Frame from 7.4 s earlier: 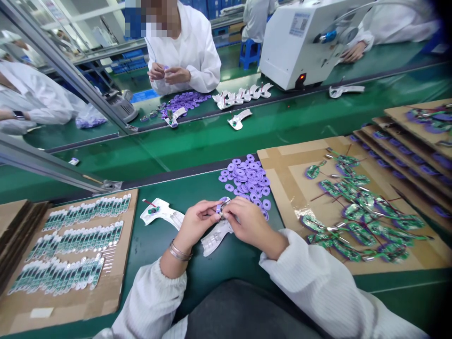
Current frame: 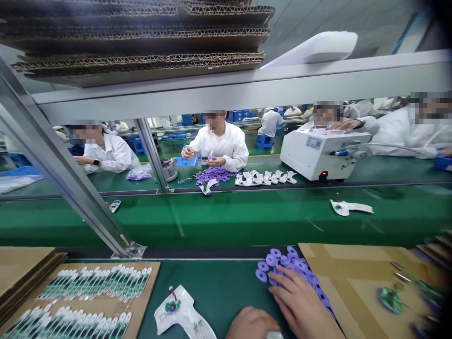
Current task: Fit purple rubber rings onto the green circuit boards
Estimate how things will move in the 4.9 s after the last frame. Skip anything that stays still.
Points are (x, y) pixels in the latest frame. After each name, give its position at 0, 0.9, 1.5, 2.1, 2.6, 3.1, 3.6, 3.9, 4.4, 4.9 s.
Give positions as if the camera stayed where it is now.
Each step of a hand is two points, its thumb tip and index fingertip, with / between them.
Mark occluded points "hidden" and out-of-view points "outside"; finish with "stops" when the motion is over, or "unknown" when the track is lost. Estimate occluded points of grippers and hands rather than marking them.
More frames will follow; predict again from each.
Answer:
white plastic housing with small circuit board: (274, 335) outside outside stops
white plastic housing with small circuit board: (350, 207) (350, 207) (350, 207) (350, 207) (350, 207) (280, 212) (271, 225) (250, 225) (238, 279) (246, 290)
green circuit board with purple display: hidden (430, 313) (385, 299) (287, 282) (302, 233) hidden hidden hidden hidden (278, 269)
purple rubber ring: hidden hidden (267, 273) (252, 265) (244, 255) (228, 242) (221, 238) (216, 238) (227, 243) (256, 263)
left hand: outside/(287, 336) (278, 338)/(281, 338) (263, 281)/(267, 279) (258, 264)/(259, 265) (250, 252)/(253, 249) (233, 242)/(232, 231) (223, 239)/(223, 226) (218, 240)/(216, 226) (227, 245)/(225, 232) (254, 263)/(255, 258)
right hand: (282, 295)/(269, 291) (424, 314)/(425, 321) (372, 282)/(367, 282) (277, 278)/(268, 276) (285, 230)/(284, 225) (280, 216)/(278, 212) (272, 230)/(273, 225) (258, 233)/(254, 227) (260, 268)/(249, 262) (269, 267)/(262, 263)

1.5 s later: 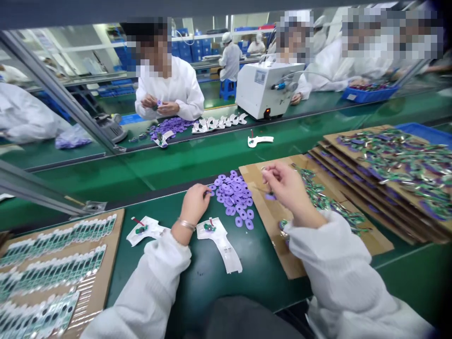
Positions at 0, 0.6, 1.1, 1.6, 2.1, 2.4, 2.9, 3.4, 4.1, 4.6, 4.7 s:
white plastic housing with small circuit board: (259, 140) (259, 140) (259, 140) (227, 149) (218, 159) (198, 162) (179, 194) stops
green circuit board with purple display: (269, 177) (211, 184) (234, 156) hidden hidden hidden hidden (200, 176) (198, 173) (208, 179) (208, 181)
purple rubber ring: (211, 190) (196, 187) (184, 178) (168, 172) (161, 170) (153, 169) (162, 170) (184, 176) (185, 180) stops
left hand: (208, 195)/(211, 194) (200, 184)/(202, 185) (185, 173)/(192, 173) (171, 170)/(173, 164) (160, 169)/(163, 161) (152, 169)/(154, 161) (161, 170)/(160, 163) (182, 176)/(183, 172) (189, 187)/(186, 171) (187, 187)/(185, 174) (188, 188)/(186, 176)
right hand: (263, 170)/(263, 172) (204, 183)/(199, 184) (222, 157)/(223, 154) (228, 152)/(227, 150) (221, 164)/(222, 161) (206, 167)/(204, 164) (197, 184)/(191, 184) (194, 176)/(189, 175) (198, 178)/(189, 180) (192, 178)/(189, 178) (193, 178)/(190, 180)

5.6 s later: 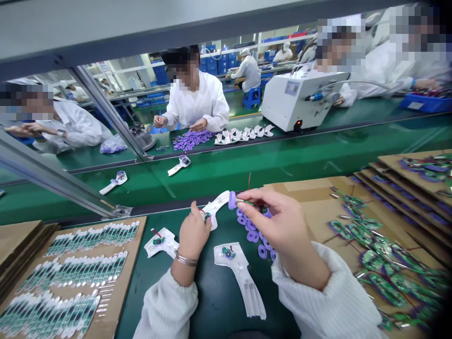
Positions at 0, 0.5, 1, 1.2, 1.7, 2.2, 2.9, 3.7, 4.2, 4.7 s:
white plastic housing with small circuit board: (214, 209) (208, 202) (218, 223) (207, 208) (218, 205) (216, 204) (218, 205) (228, 209) (220, 204) (218, 204)
green circuit board with purple display: (258, 206) (254, 202) (234, 213) (251, 205) (223, 217) (219, 213) (218, 210) (234, 212) (237, 211) hidden
purple rubber ring: (232, 200) (233, 198) (215, 216) (232, 203) (209, 217) (205, 213) (205, 215) (211, 217) hidden hidden
left hand: (209, 217)/(196, 202) (205, 213)/(197, 198) (212, 217)/(223, 204) (197, 206)/(201, 196) (212, 215)/(216, 196) (212, 217)/(218, 197) (212, 219)/(218, 196) (216, 222)/(225, 200) (209, 201)/(214, 194) (210, 203)/(216, 194)
right hand: (241, 202)/(238, 200) (240, 201)/(238, 198) (224, 212)/(218, 213) (238, 208)/(234, 208) (218, 213)/(213, 216) (217, 211)/(211, 215) (217, 213)/(212, 216) (220, 216)/(224, 197) (223, 210)/(228, 200) (220, 204)/(218, 206)

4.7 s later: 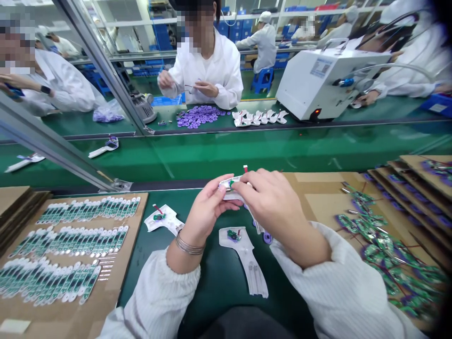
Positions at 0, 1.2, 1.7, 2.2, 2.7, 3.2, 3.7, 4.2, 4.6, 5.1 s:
white plastic housing with small circuit board: (234, 187) (251, 204) (251, 197) (255, 197) (256, 211) (255, 220) (252, 218) (265, 233) (261, 237) (265, 218)
green circuit board with purple display: hidden (259, 206) (251, 198) (256, 200) (266, 213) (276, 218) (278, 221) (277, 222) (276, 228) (268, 223)
purple rubber ring: hidden (237, 200) (234, 202) (237, 204) (235, 204) (229, 206) (230, 210) (254, 218) (256, 222) (246, 224)
left hand: (227, 185)/(232, 177) (246, 212)/(246, 182) (242, 211)/(251, 185) (244, 213)/(253, 187) (241, 213)/(249, 196) (239, 208)/(238, 198) (242, 213)/(241, 201) (256, 233)/(256, 203) (259, 239)/(264, 208) (252, 235)/(261, 209)
right hand: (238, 188)/(234, 189) (248, 201)/(243, 203) (251, 209)/(244, 207) (256, 214)/(245, 209) (246, 211)/(252, 194) (264, 216)/(262, 209) (258, 225)/(257, 221) (259, 220)/(259, 218) (262, 227)/(263, 227) (263, 234)/(254, 231)

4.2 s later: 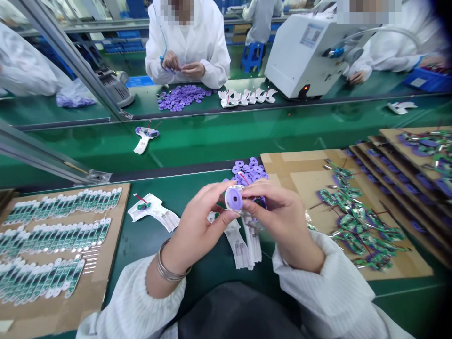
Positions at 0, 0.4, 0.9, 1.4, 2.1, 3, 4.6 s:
white plastic housing with small circuit board: (246, 212) (237, 217) (241, 198) (242, 199) (239, 193) (232, 229) (210, 99)
green circuit board with purple display: (258, 201) (255, 207) (248, 202) (244, 201) (253, 180) (244, 216) hidden
purple rubber ring: (234, 199) (236, 203) (226, 205) (225, 205) (209, 191) (196, 216) hidden
left hand: (237, 213)/(237, 183) (239, 219)/(244, 187) (231, 215)/(240, 188) (231, 215)/(241, 190) (215, 187)/(221, 176) (208, 215)/(210, 203) (210, 95)/(209, 103)
right hand: (239, 201)/(239, 198) (242, 207)/(242, 207) (243, 213)/(233, 212) (244, 208)/(235, 212) (241, 200)/(250, 172) (242, 224)/(240, 207) (246, 214)/(236, 210)

